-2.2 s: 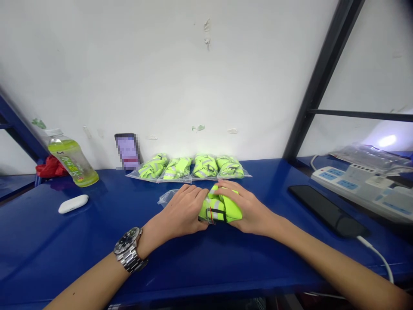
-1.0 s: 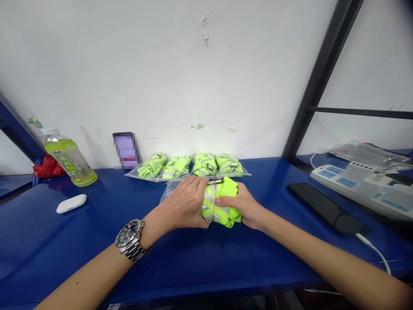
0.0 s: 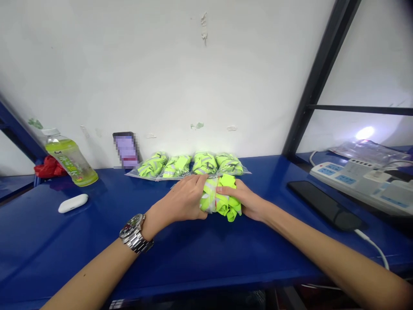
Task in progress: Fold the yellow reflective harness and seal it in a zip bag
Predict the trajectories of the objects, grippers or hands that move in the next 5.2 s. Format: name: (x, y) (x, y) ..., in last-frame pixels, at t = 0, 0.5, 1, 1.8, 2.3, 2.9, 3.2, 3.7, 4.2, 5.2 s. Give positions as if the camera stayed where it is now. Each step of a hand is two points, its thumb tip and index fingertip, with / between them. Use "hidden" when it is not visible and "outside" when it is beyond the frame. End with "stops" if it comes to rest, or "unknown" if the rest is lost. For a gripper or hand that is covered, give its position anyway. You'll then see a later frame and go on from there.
yellow reflective harness: (218, 195) (221, 202) (224, 191) (210, 185) (221, 192) (220, 191) (219, 188) (219, 187) (213, 186) (210, 183)
clear zip bag: (196, 194) (195, 196) (201, 185) (190, 188) (204, 186) (207, 184) (211, 188) (212, 186) (212, 184) (208, 182)
left hand: (203, 208)/(211, 180) (210, 211)/(219, 188) (221, 199)/(215, 187) (213, 191)/(210, 201) (215, 195)/(202, 201) (210, 195)/(211, 200) (222, 203)/(226, 210) (224, 203)/(219, 202) (197, 188)/(199, 195) (199, 193)/(202, 196)
right hand: (216, 189)/(213, 181) (211, 209)/(216, 202) (218, 186)/(219, 183) (215, 185)/(214, 183) (221, 196)/(215, 176) (215, 188)/(223, 182) (222, 187)/(230, 186) (221, 183)/(229, 181) (209, 189)/(224, 189) (204, 184)/(212, 187)

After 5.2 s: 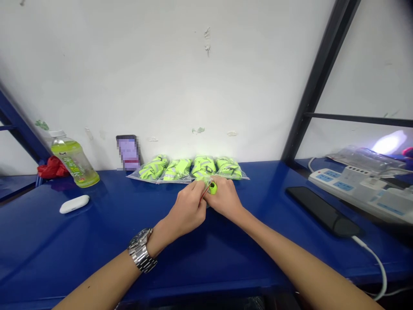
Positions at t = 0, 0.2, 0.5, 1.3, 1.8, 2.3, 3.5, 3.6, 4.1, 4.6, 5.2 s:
yellow reflective harness: (208, 187) (202, 188) (200, 188) (199, 186) (197, 190) (200, 191) (209, 186) (210, 187) (208, 188) (208, 192) (211, 190)
clear zip bag: (206, 186) (201, 188) (200, 188) (200, 191) (197, 194) (200, 197) (209, 184) (210, 185) (208, 187) (208, 190) (211, 189)
left hand: (198, 196)/(201, 199) (205, 194)/(194, 196) (209, 196)/(195, 194) (200, 194)/(198, 205) (193, 204)/(184, 212) (187, 207)/(180, 213) (194, 164)/(193, 165) (196, 163)/(194, 165) (192, 167)/(189, 169) (199, 177)/(195, 178) (219, 197)/(213, 185)
right hand: (203, 188)/(211, 191) (204, 188)/(214, 190) (201, 191)/(211, 187) (205, 183)/(204, 181) (206, 199)/(201, 188) (221, 203)/(216, 196) (222, 184)/(214, 165) (220, 186)/(212, 167) (218, 183)/(218, 162) (220, 191)/(221, 176) (232, 167)/(225, 159)

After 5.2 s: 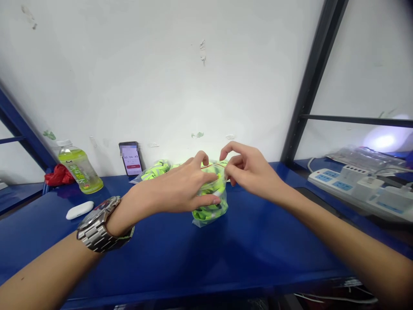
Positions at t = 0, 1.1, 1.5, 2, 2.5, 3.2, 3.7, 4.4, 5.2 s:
yellow reflective harness: (211, 195) (215, 198) (213, 199) (217, 198) (214, 195) (213, 197) (213, 201) stops
left hand: (219, 201)/(213, 189) (192, 178)/(194, 179) (191, 176)/(190, 181) (194, 177)/(190, 178) (196, 180)/(198, 172) (187, 175)/(188, 173) (186, 178)/(185, 181) (188, 177)/(186, 179) (186, 182)/(185, 184)
right hand: (230, 172)/(223, 164) (238, 184)/(240, 185) (233, 187)/(231, 187) (234, 176)/(237, 182) (231, 185)/(222, 171) (235, 177)/(237, 179) (233, 179)/(232, 179) (232, 177)/(233, 178) (236, 177)/(236, 181)

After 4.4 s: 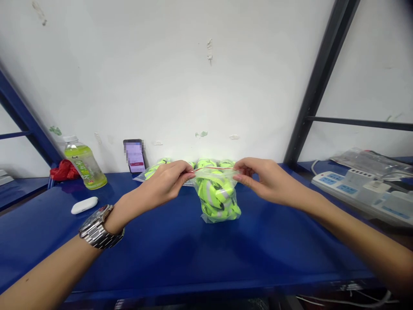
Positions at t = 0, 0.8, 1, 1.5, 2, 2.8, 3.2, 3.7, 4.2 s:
yellow reflective harness: (217, 199) (220, 200) (219, 201) (220, 202) (220, 208) stops
clear zip bag: (217, 196) (219, 198) (219, 198) (219, 199) (219, 206) (219, 206) stops
left hand: (192, 175)/(191, 177) (191, 180)/(189, 182) (194, 182)/(193, 183) (192, 180)/(190, 183) (197, 188)/(196, 185) (197, 185)/(199, 188) (199, 185)/(200, 191) (206, 186)/(204, 192) (205, 188)/(203, 195)
right hand: (237, 176)/(238, 177) (241, 176)/(241, 180) (237, 181)/(237, 179) (237, 181)/(240, 184) (238, 188)/(235, 186) (230, 184)/(229, 186) (228, 187)/(228, 189) (224, 185)/(227, 192) (223, 189)/(221, 191)

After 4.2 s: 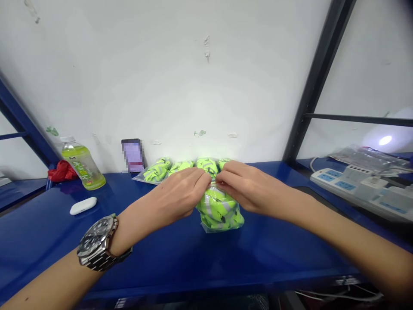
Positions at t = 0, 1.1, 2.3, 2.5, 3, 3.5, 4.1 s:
left hand: (204, 186)/(202, 193) (208, 190)/(207, 194) (198, 187)/(210, 190) (198, 189)/(213, 191) (220, 186)/(215, 191) (204, 184)/(213, 195) (192, 186)/(205, 192)
right hand: (222, 186)/(220, 189) (219, 188)/(220, 193) (237, 185)/(228, 191) (238, 184)/(228, 189) (240, 184)/(233, 192) (231, 190)/(229, 202) (239, 184)/(234, 193)

